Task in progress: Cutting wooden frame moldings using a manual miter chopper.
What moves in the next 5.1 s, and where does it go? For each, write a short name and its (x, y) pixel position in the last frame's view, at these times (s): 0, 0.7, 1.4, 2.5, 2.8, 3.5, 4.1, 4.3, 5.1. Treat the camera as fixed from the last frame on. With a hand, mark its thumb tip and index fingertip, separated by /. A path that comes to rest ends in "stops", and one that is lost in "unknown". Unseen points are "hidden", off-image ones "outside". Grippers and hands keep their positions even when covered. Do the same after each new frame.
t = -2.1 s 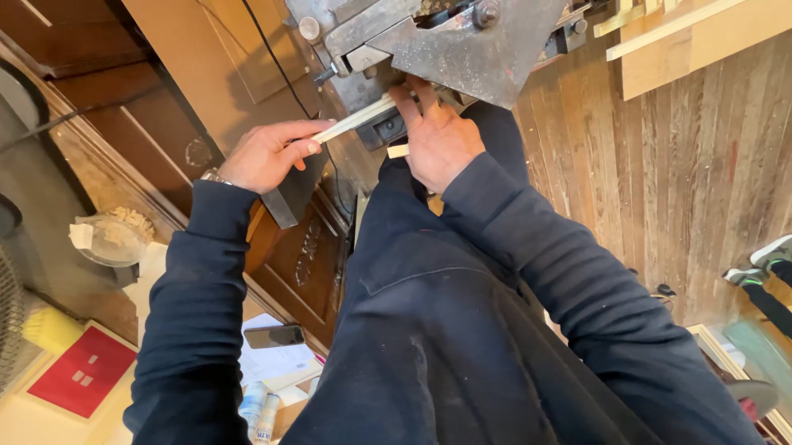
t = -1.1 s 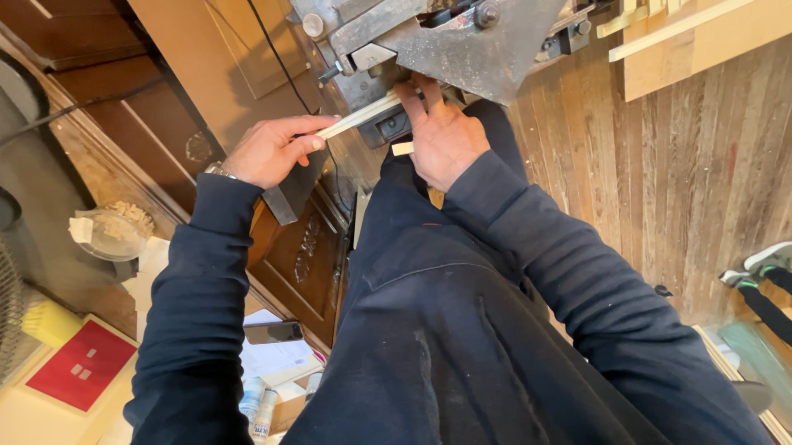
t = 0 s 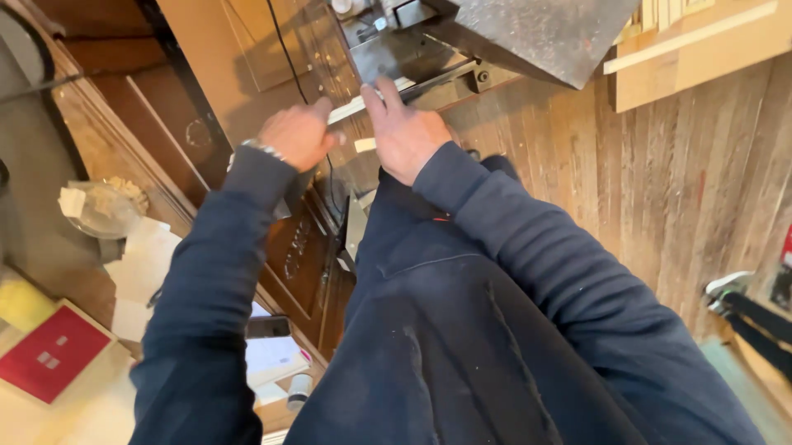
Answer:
short wooden molding strip: (361, 103) (527, 261) (692, 316) (770, 302) outside (732, 214) (772, 198) outside outside
short wooden molding strip: (359, 100) (486, 227) (574, 236) (620, 196) (646, 195) (619, 173) (728, 108) (730, 79) (749, 87)
short wooden molding strip: (691, 38) (691, 38) (691, 38) (691, 38) (691, 38) (691, 38) (691, 38) (691, 38) (724, 82)
small flat wooden stick: (365, 145) (524, 229) (681, 189) (742, 127) (686, 107) (627, 199) (736, 214) (761, 206) (782, 191)
left hand: (335, 137)/(320, 119) (459, 247)/(448, 240) (586, 253)/(579, 260) (653, 212)/(648, 222) (692, 168)/(684, 190) (604, 184)/(605, 172) (722, 113)/(730, 104) (725, 87)/(731, 77) (738, 90)/(746, 74)
right hand: (386, 135)/(369, 86) (528, 228)/(525, 220) (634, 199)/(624, 192) (693, 122)/(698, 136) (718, 82)/(726, 98) (636, 170)/(620, 179) (743, 185)/(719, 190) (771, 176)/(744, 181) (791, 162)/(766, 166)

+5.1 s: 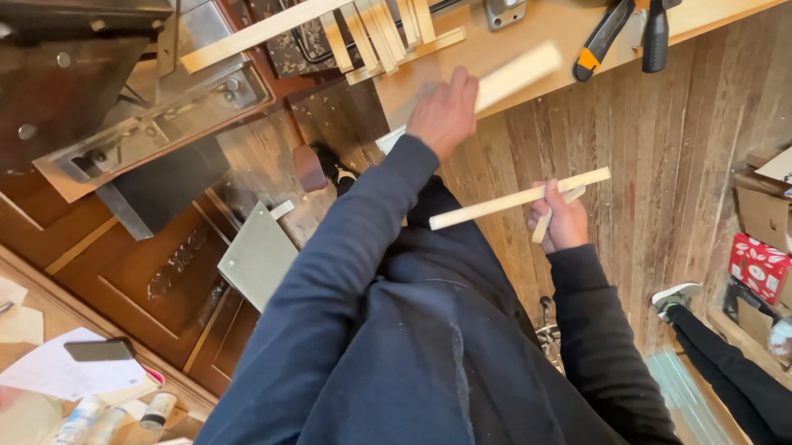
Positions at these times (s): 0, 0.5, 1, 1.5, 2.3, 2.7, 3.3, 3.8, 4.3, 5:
short wooden molding strip: (520, 199) (425, 68) outside stops
short wooden molding strip: (475, 99) (258, 207) (223, 214) (268, 179) (531, 127) (683, 174) (767, 235) outside outside hidden
short wooden molding strip: (473, 91) (260, 205) (231, 211) (280, 174) (489, 112) (625, 158) (716, 223) (771, 154) outside hidden
pair of shorter wooden molding pieces: (416, 19) (416, 19) (393, 13) (450, 87) (551, 159) (679, 212) (771, 244) outside outside hidden
small flat wooden stick: (551, 215) (467, 93) (432, 45) (482, 169) (513, 231) (610, 251) hidden hidden hidden (790, 110)
left hand: (466, 103)/(467, 85) (291, 229)/(276, 221) (254, 233)/(245, 228) (290, 184)/(300, 184) (543, 155)/(540, 146) (660, 214)/(652, 211) (719, 242)/(751, 237) outside (746, 230)/(689, 225) outside
right hand: (555, 182)/(537, 185) (455, 62)/(452, 81) (393, 12)/(409, 36) (457, 145)/(459, 158) (520, 197)/(500, 197) (631, 229)/(614, 223) (745, 235)/(726, 226) outside outside (787, 111)/(778, 126)

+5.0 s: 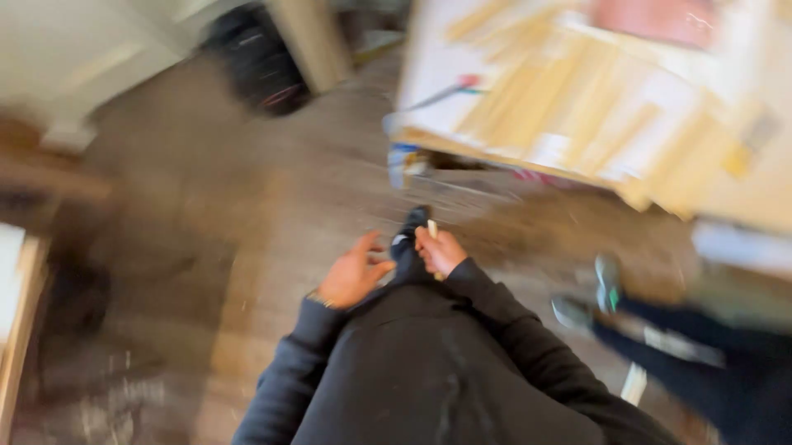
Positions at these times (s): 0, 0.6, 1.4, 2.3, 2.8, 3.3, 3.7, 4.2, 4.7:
small flat wooden stick: (433, 235) (384, 315) (218, 30) outside outside outside outside outside outside
small flat wooden stick: hidden (362, 327) (124, 106) outside outside outside outside outside outside
left hand: (389, 266)/(376, 234) (354, 334)/(364, 287) (134, 101)/(128, 99) outside outside outside outside outside outside
right hand: (426, 229)/(425, 248) (381, 296)/(378, 318) (201, 26)/(214, 54) outside outside outside outside outside outside

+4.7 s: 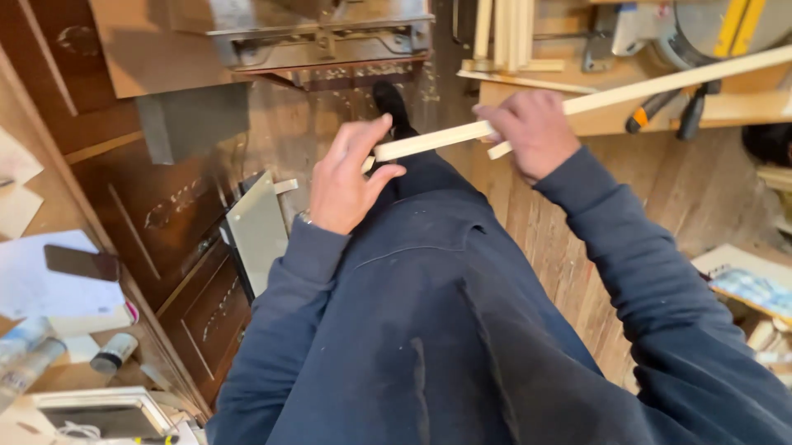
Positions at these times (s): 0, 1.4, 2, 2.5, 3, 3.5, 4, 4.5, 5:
short wooden molding strip: (526, 82) (525, 78) (530, 125) (550, 176) (398, 136) (406, 120) (410, 118) (412, 119) (405, 118)
long wooden molding strip: (613, 96) (614, 125) (595, 134) (541, 129) (566, 97) (580, 77) (586, 72) stops
small flat wooden stick: (500, 150) (552, 112) (563, 140) (573, 216) (472, 99) (474, 88) (473, 84) (470, 88) (463, 102)
small flat wooden stick: (368, 163) (367, 215) (358, 212) (327, 183) (321, 173) (326, 168) (329, 164) (331, 165) (322, 160)
left hand: (400, 165)/(384, 128) (399, 210)/(399, 198) (396, 206)/(389, 201) (354, 166)/(339, 154) (345, 149)/(323, 134) (346, 139)/(328, 130) (350, 134)/(340, 132) (347, 134)/(340, 134) (338, 132)/(332, 136)
right hand: (502, 136)/(480, 111) (564, 105)/(563, 103) (561, 136)/(565, 119) (547, 201)/(552, 199) (461, 117)/(464, 95) (464, 107)/(473, 84) (469, 100)/(469, 84) (468, 98)/(461, 82) (467, 117)/(461, 76)

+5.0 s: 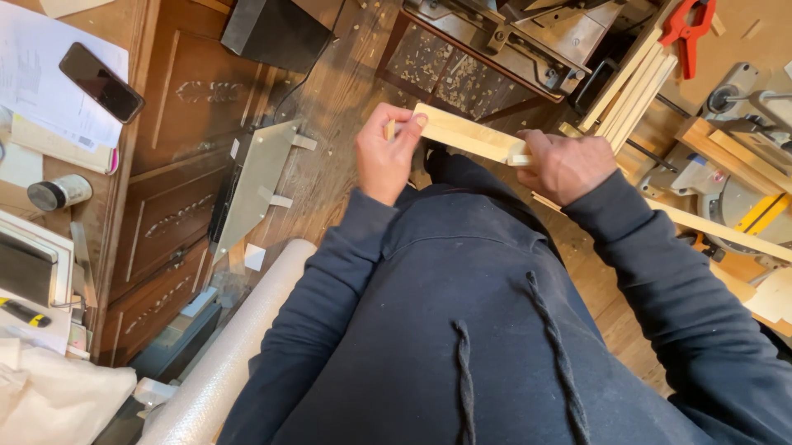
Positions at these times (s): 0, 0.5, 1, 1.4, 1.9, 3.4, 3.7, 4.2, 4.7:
short wooden molding strip: (476, 141) (483, 168) (478, 114) outside outside outside outside stops
long wooden molding strip: (625, 195) (654, 209) (643, 168) (655, 78) (660, 39) outside outside outside outside
small flat wooden stick: (520, 159) (499, 178) (626, 175) (651, 105) (673, 65) outside outside outside outside
small flat wooden stick: (390, 129) (399, 110) (408, 92) outside hidden outside outside stops
left hand: (420, 116)/(411, 116) (460, 173)/(451, 147) (398, 82)/(397, 80) outside outside outside outside outside outside
right hand: (516, 172)/(531, 139) (501, 187)/(513, 149) (613, 187)/(620, 177) (649, 115)/(656, 108) (668, 75)/(673, 69) outside outside outside outside

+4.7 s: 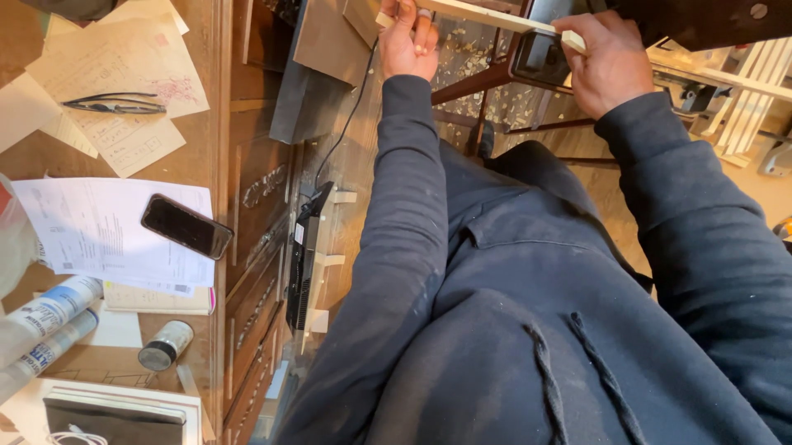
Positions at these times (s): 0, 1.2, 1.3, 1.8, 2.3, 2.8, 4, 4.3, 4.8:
short wooden molding strip: (489, 17) outside outside outside outside outside outside outside outside
long wooden molding strip: (668, 62) (719, 34) (719, 55) outside outside outside outside outside (782, 34)
small flat wooden stick: (573, 42) (584, 14) (568, 28) (544, 19) outside outside (756, 61) (746, 67) (744, 72)
small flat wooden stick: (384, 20) (425, 143) (430, 137) outside outside hidden hidden hidden hidden
left hand: (403, 5)/(403, 2) (424, 156)/(434, 151) (432, 143)/(434, 129) outside outside outside outside outside outside
right hand: (572, 50)/(562, 30) (582, 25)/(591, 4) (570, 40)/(573, 21) (553, 37)/outside outside outside (740, 61)/(742, 44) (741, 51)/(722, 43) (744, 55)/(715, 47)

